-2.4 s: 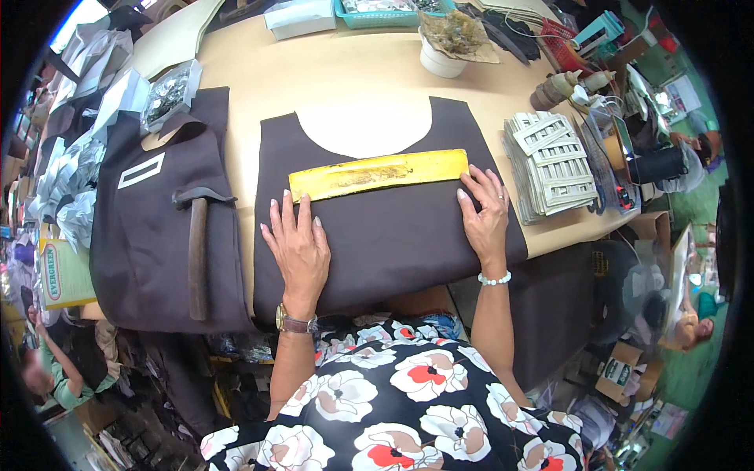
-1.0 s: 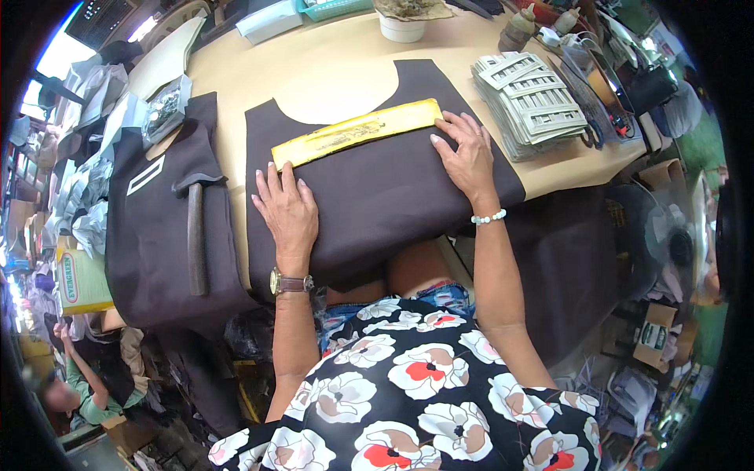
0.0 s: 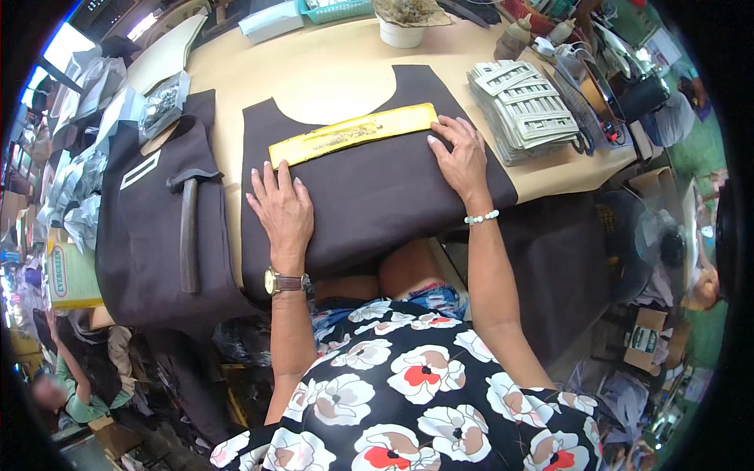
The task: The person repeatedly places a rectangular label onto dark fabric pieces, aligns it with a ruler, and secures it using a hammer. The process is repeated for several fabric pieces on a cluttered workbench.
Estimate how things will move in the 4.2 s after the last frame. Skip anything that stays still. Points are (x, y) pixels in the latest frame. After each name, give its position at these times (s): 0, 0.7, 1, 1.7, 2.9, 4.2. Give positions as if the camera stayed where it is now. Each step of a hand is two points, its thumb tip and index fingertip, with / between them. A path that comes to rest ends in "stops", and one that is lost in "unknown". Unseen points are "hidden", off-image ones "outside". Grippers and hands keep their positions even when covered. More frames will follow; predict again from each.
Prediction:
right hand: (431, 141)/(433, 127) (430, 139)/(433, 125) (432, 139)/(435, 124) (431, 142)/(433, 128) (433, 155)/(438, 136) (433, 158)/(437, 138)

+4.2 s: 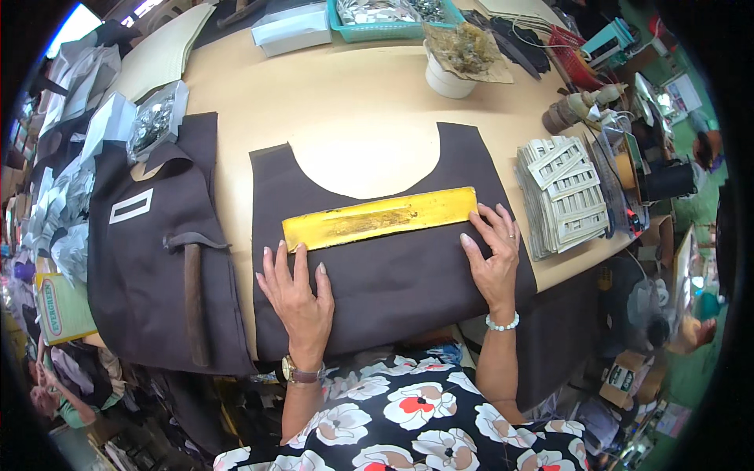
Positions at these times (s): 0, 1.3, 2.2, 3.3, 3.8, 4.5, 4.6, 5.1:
white rectangular slotted label: (556, 162) (556, 162) (556, 162) (548, 166) (538, 159) (543, 169) (537, 169) (537, 171)
left hand: (317, 271)/(301, 245) (320, 259)/(311, 231) (326, 253)/(333, 219) stops
right hand: (464, 239)/(472, 216) (454, 230)/(460, 202) (539, 169)/(546, 160) (558, 142)/(571, 148) (560, 136)/(570, 136) (553, 137)/(560, 136) (547, 135)/(558, 132) (543, 135)/(558, 132)

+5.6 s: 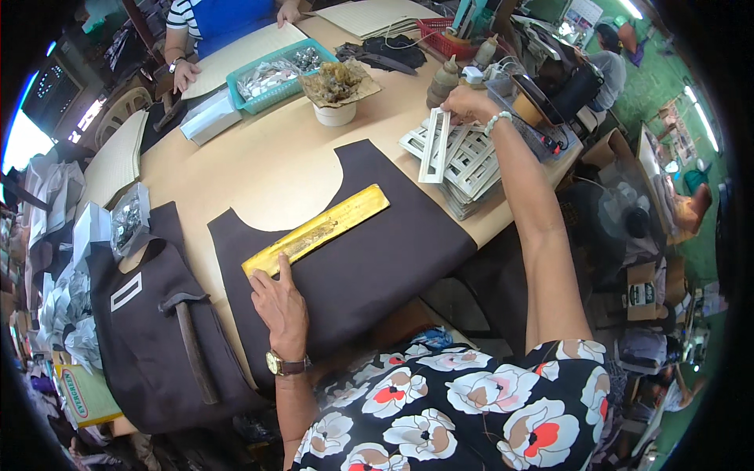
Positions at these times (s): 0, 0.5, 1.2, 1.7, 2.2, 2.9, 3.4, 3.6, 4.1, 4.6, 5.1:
white rectangular slotted label: (435, 146) (438, 141) (346, 202) (336, 264) (322, 260) (322, 259) (328, 263) (320, 259) (315, 262) (320, 262) (327, 257)
right hand: (438, 109)/(441, 116) (440, 99)/(442, 102) (411, 201)/(399, 199) (372, 231)/(368, 208) (370, 230)/(368, 207) (381, 241)/(386, 218) (378, 239)/(386, 215) (378, 239)/(382, 217) (333, 261)/(334, 243) (339, 274)/(346, 236) (310, 307)/(309, 276)

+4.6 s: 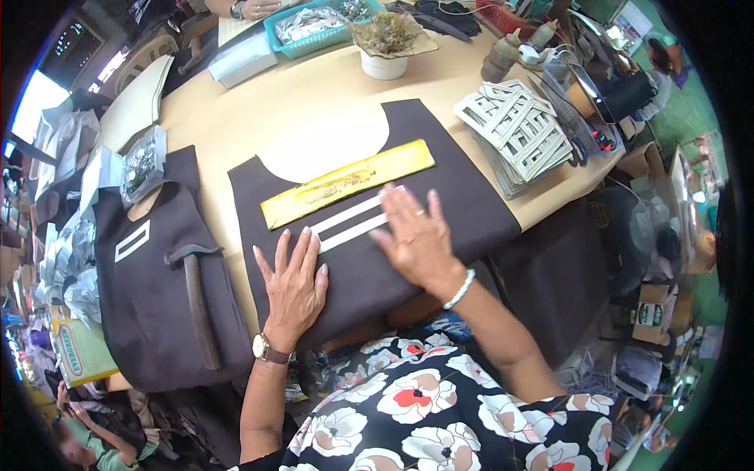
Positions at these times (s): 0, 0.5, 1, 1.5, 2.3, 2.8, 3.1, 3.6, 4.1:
yellow ruler: (348, 183) (348, 183) (348, 183) (317, 112) (302, 116) stops
dark brown fabric piece: (366, 251) (366, 251) (366, 251) (366, 251) (340, 355) (139, 434) (165, 365) (186, 346) (178, 283)
white rectangular slotted label: (356, 220) (364, 216) (364, 216) (364, 216) (317, 359) hidden (91, 358) (110, 333) (126, 236)
left hand: (320, 269)/(314, 238) (324, 264)/(329, 239) (312, 273)/(302, 256) (293, 240)/(271, 218) (275, 398)/(250, 391) unknown
right hand: (372, 236)/(384, 196) (335, 268)/(338, 235) (429, 195)/(439, 174) (343, 128)/(343, 104) (422, 265)/(425, 258) (140, 453)/(106, 437) (159, 347)/(143, 349) (206, 320)/(182, 323) (205, 206)/(199, 190)

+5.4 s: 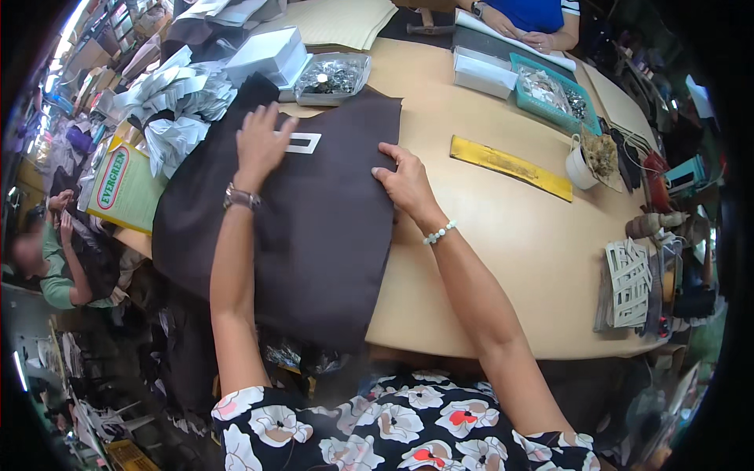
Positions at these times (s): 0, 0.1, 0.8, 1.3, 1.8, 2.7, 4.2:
hammer with wooden handle: hidden hidden hidden (384, 241) (325, 211) (332, 213) (332, 213)
left hand: (281, 121)/(259, 103) (304, 143)/(286, 125) (314, 149)/(290, 129) unknown
right hand: (374, 169)/(380, 146) (379, 166)/(384, 144) (399, 204)/(393, 188) (424, 191)/(421, 171) (368, 171)/(368, 157) (422, 339)/(438, 307) (555, 356)/(554, 353)

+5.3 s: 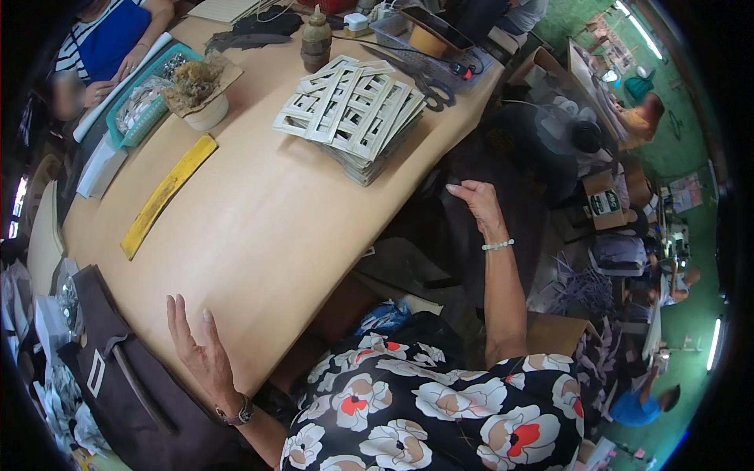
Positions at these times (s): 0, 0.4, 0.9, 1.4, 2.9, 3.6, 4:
dark brown fabric piece: (501, 230) (503, 223) (508, 213) (502, 207) (222, 309) (149, 374) (175, 358)
right hand: (449, 188)/(450, 193) (440, 183)/(453, 194) (438, 172)/(452, 188) (448, 160)/(438, 176) (298, 243)/(306, 195) (338, 156)/(325, 140) (342, 190)/(340, 169)

